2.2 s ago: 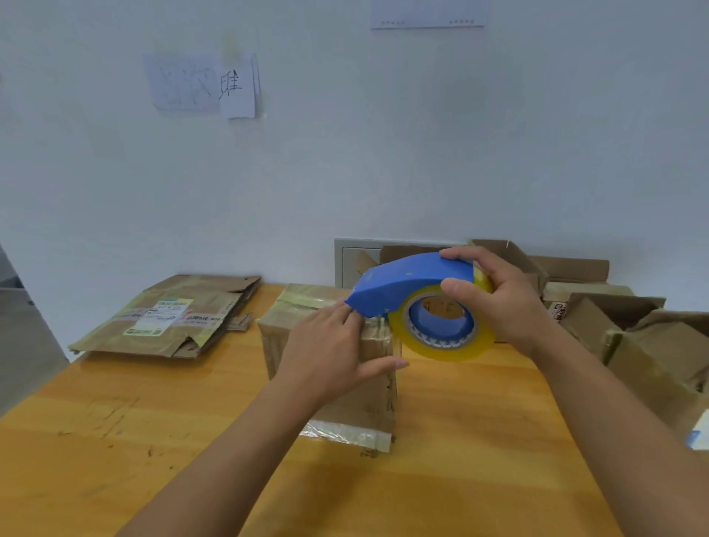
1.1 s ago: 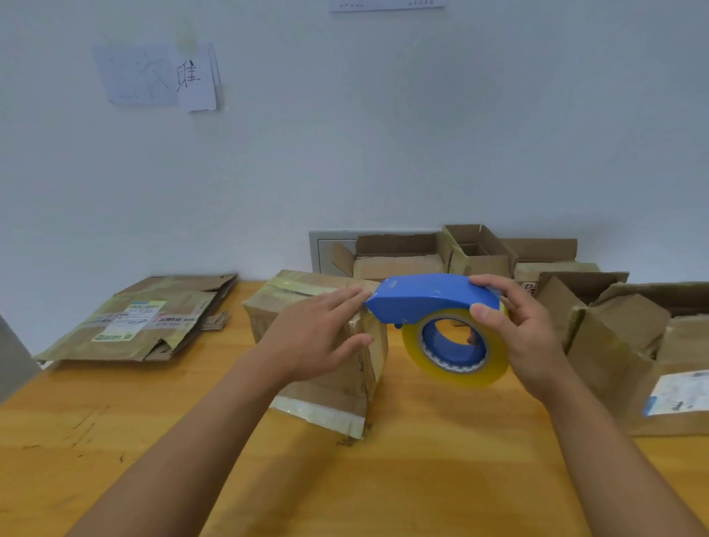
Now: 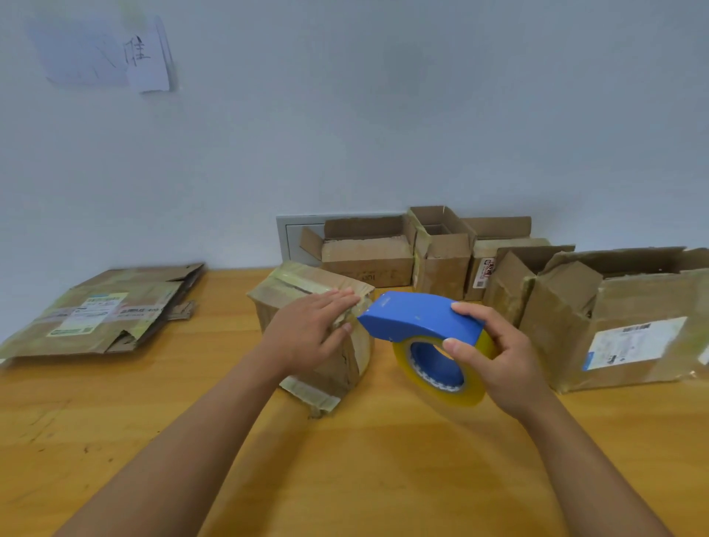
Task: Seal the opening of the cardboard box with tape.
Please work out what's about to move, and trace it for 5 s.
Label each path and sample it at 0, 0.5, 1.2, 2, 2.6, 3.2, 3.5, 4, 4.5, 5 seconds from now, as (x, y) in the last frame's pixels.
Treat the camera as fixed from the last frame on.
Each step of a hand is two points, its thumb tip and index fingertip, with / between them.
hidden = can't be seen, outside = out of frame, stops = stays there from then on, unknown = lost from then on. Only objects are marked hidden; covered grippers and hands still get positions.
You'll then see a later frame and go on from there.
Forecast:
blue tape dispenser with yellow tape roll: (432, 343) (425, 329) (425, 329) (422, 329) (419, 329) (423, 272) (361, 248) (360, 256) (360, 255) (424, 245)
small taped cardboard box: (314, 332) (311, 335) (309, 325) (336, 312) (330, 308) (324, 307) (313, 308) (327, 301) stops
left hand: (347, 322)/(358, 294) (349, 326)/(363, 297) (352, 300)/(355, 290) (338, 317)/(353, 293) (344, 322)/(341, 286) (333, 313)/(334, 307) (307, 272)/(326, 287) (292, 241)/(318, 253) (310, 247)/(314, 259) (289, 239)/(294, 246)
right hand: (449, 345)/(451, 307) (417, 290)/(412, 280) (425, 311)/(443, 292) (427, 323)/(443, 301) (423, 319)/(441, 300) (453, 255)/(457, 236) (388, 222)/(390, 207) (392, 230)/(388, 214) (388, 228)/(385, 210) (449, 210)/(439, 192)

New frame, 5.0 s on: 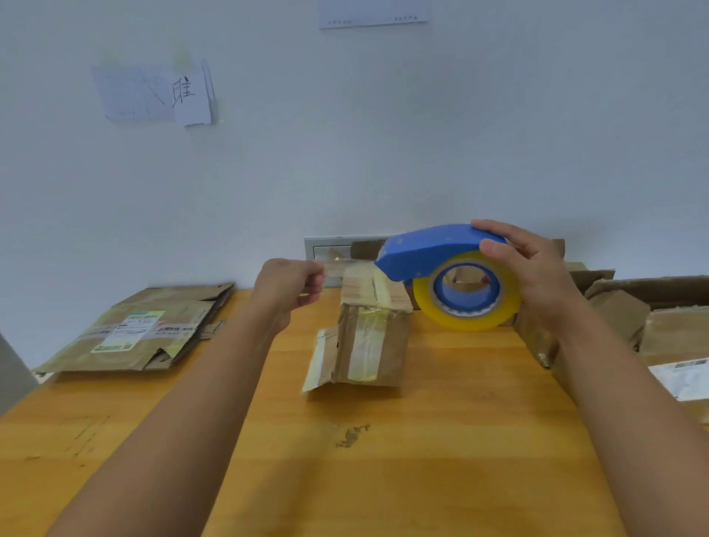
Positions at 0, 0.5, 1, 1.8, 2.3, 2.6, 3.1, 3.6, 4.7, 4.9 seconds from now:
blue tape dispenser with yellow tape roll: (456, 273) (467, 307) (445, 323) (441, 330) (429, 329) (402, 326) (429, 329) (444, 331) (423, 339) (421, 341)
small taped cardboard box: (370, 326) (370, 326) (370, 326) (362, 331) (362, 326) (355, 319) (351, 320) (354, 324) (347, 320) (344, 319)
left hand: (320, 264)/(325, 272) (342, 294)/(342, 311) (332, 319)/(326, 336) (332, 329)/(336, 318) (362, 348)/(359, 323) (340, 342)/(341, 317) (351, 347)/(353, 315) (352, 339)/(357, 310) (365, 328)/(352, 324) (367, 329)/(352, 324)
right hand: (483, 240)/(471, 221) (492, 277)/(479, 261) (468, 300)/(453, 279) (464, 309)/(455, 288) (453, 306)/(443, 287) (420, 307)/(417, 287) (449, 311)/(439, 289) (450, 316)/(438, 294) (425, 327)/(440, 309) (425, 334)/(440, 315)

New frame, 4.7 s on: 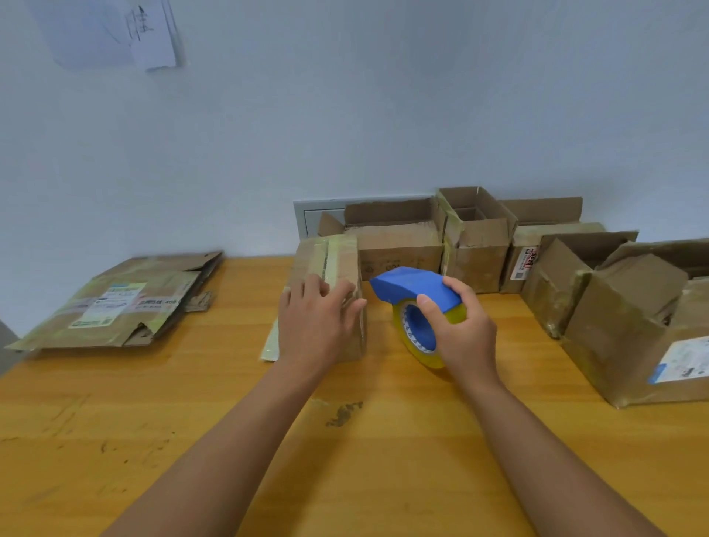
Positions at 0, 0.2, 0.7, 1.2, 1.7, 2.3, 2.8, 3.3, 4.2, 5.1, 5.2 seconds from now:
small taped cardboard box: (327, 297) (326, 298) (324, 298) (328, 298) (327, 298) (327, 298) (327, 299) (317, 299) (307, 305) (298, 301) (289, 307)
left hand: (358, 300)/(343, 296) (359, 301)/(343, 296) (344, 303)/(336, 299) (341, 282)/(332, 298) (346, 297)/(332, 295) (345, 304)/(333, 291) (318, 306)/(322, 290) (309, 297)/(311, 282) (326, 304)/(315, 293) (342, 288)/(313, 283) (319, 293)/(304, 273)
right hand: (423, 298)/(440, 278) (424, 306)/(441, 284) (429, 311)/(444, 287) (432, 312)/(445, 286) (433, 312)/(447, 286) (434, 314)/(447, 288) (435, 314)/(448, 289) (435, 315)/(448, 288) (435, 315)/(448, 288) (440, 313)/(453, 287) (441, 313)/(454, 287)

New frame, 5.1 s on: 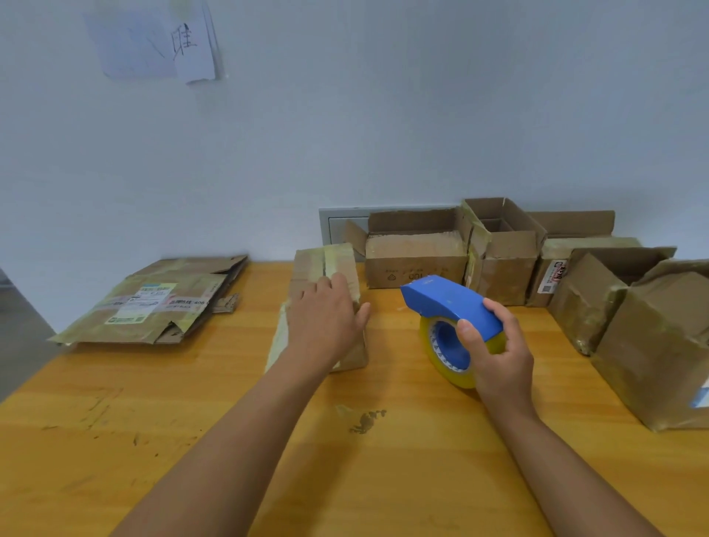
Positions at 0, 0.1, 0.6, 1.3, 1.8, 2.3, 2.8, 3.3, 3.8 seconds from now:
blue tape dispenser with yellow tape roll: (454, 326) (454, 327) (454, 326) (455, 326) (450, 326) (450, 326) (449, 326) (469, 302) (426, 273)
small taped cardboard box: (325, 307) (316, 312) (313, 318) (321, 306) (346, 313) (344, 314) (346, 312) (349, 312) (351, 320)
left hand: (369, 296)/(339, 290) (345, 300)/(331, 279) (313, 315)/(323, 277) (349, 315)/(337, 293) (332, 315)/(339, 296) (319, 314)/(332, 295) (319, 311)/(335, 294) (323, 317)/(337, 299) (327, 268)/(345, 292)
right hand: (468, 324)/(482, 299) (470, 325)/(482, 299) (471, 324)/(484, 299) (469, 325)/(483, 299) (467, 326)/(482, 299) (466, 327)/(479, 300) (464, 324)/(480, 300) (500, 292)/(508, 270) (470, 249)/(460, 226)

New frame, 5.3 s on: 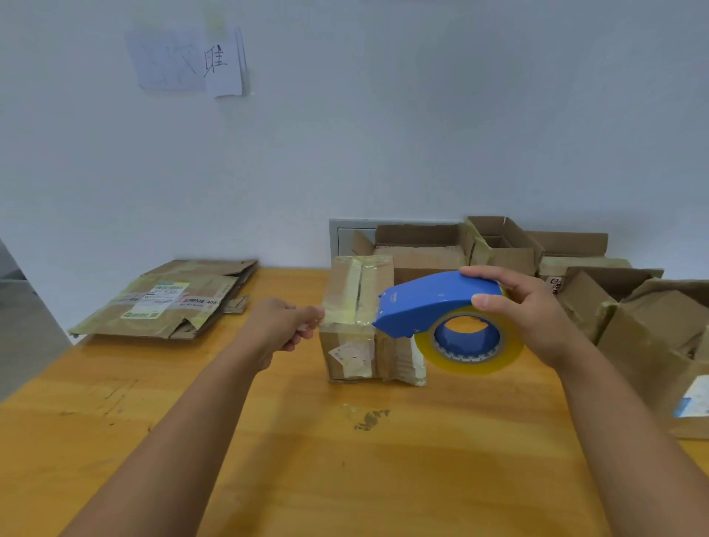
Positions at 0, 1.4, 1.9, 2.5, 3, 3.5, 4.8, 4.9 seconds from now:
blue tape dispenser with yellow tape roll: (454, 319) (426, 334) (465, 344) (470, 355) (443, 327) (445, 331) stops
left hand: (322, 310)/(315, 328) (355, 332)/(354, 302) (366, 335)/(353, 309) (378, 325)/(358, 310) (379, 318)/(354, 313) (374, 325)/(354, 313) (372, 311)/(357, 308) (369, 315)/(356, 307)
right hand: (478, 298)/(461, 270) (449, 318)/(446, 295) (484, 330)/(476, 302) (469, 327)/(470, 310) (453, 315)/(466, 296) (452, 328)/(466, 306) (458, 333)/(471, 309) (458, 332)/(471, 309)

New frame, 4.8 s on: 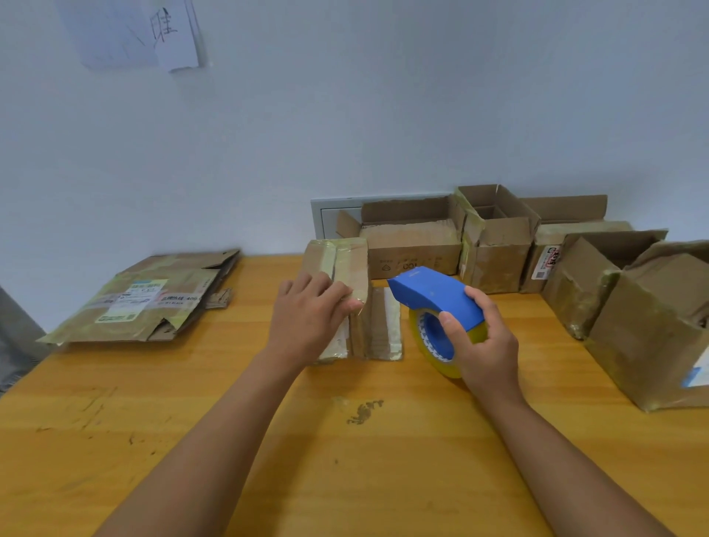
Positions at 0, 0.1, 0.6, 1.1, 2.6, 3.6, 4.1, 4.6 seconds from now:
blue tape dispenser with yellow tape roll: (439, 316) (438, 315) (439, 316) (439, 316) (437, 316) (438, 309) (475, 324) (463, 328)
small taped cardboard box: (341, 299) (341, 299) (340, 299) (338, 299) (335, 299) (297, 318) (300, 316) (293, 319)
left hand: (357, 298)/(342, 296) (354, 303)/(340, 294) (356, 303)/(344, 294) (332, 302)/(337, 288) (324, 305)/(331, 292) (352, 313)/(333, 310) (320, 295)/(321, 288) (279, 280)/(241, 282)
right hand: (450, 316)/(463, 288) (450, 315)/(463, 288) (451, 317)/(464, 289) (451, 317)/(464, 289) (450, 316)/(463, 288) (426, 332)/(433, 290) (391, 327)/(410, 311) (323, 291)/(338, 313)

